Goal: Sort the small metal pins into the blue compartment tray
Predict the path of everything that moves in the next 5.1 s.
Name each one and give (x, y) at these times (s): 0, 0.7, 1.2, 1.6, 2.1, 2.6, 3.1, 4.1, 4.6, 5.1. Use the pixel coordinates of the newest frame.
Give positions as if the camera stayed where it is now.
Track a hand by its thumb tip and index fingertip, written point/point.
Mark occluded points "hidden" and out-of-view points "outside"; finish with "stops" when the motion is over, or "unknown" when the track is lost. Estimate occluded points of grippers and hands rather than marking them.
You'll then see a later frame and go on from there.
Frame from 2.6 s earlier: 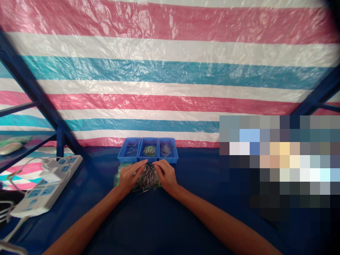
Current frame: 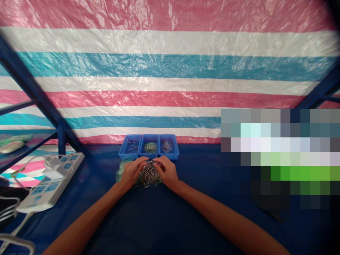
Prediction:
left hand: (144, 163)/(148, 159) (147, 165)/(148, 163) (144, 164)/(146, 164) (135, 150)/(134, 144) (140, 162)/(141, 160) (135, 156)/(135, 157) (138, 159)/(139, 159) (140, 161)/(141, 160) stops
right hand: (155, 165)/(153, 162) (156, 164)/(154, 166) (158, 163)/(155, 167) (159, 163)/(154, 167) (156, 164)/(154, 165) (145, 200)/(146, 191) (146, 195)/(145, 189) (152, 188)/(148, 186) (147, 190)/(146, 187) (146, 187)/(147, 183)

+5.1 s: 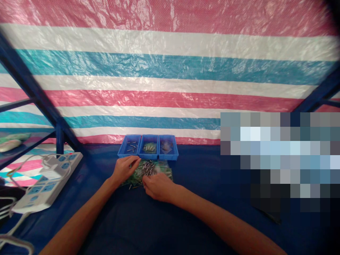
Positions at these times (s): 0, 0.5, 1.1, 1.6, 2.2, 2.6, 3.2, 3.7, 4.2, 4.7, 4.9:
left hand: (139, 161)/(140, 160) (139, 160)/(140, 159) (144, 165)/(146, 163) (144, 164)/(146, 162) (143, 164)/(145, 163) (143, 164)/(145, 164) (143, 165)/(145, 164) (143, 164)/(144, 164) (143, 164)/(144, 165) (145, 164)/(146, 163) (142, 161)/(143, 162)
right hand: (145, 188)/(146, 184) (152, 164)/(150, 164) (155, 162)/(152, 160) (154, 164)/(151, 162) stops

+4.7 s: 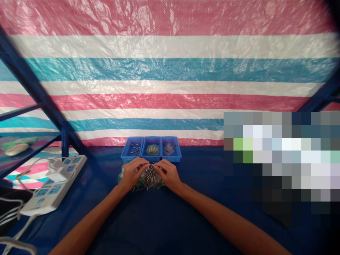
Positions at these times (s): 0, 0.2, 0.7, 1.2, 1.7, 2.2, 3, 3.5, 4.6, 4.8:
left hand: (148, 165)/(149, 164) (145, 163)/(146, 164) (144, 162)/(148, 157) (148, 165)/(146, 167) (147, 165)/(148, 162) (148, 166)/(149, 163) (149, 166)/(149, 166) (150, 168)/(150, 164) (148, 167)/(149, 163) (149, 167)/(150, 166)

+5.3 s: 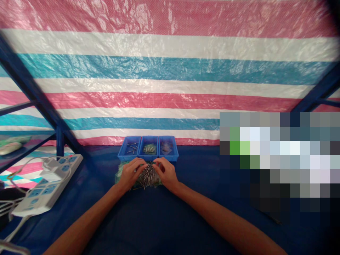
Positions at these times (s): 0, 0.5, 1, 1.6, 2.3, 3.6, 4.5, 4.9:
left hand: (146, 166)/(146, 166) (146, 167)/(147, 163) (145, 166)/(146, 166) (146, 166)/(147, 165) (146, 166)/(146, 167) (143, 164)/(146, 158) (143, 164)/(145, 163) (144, 165)/(146, 166)

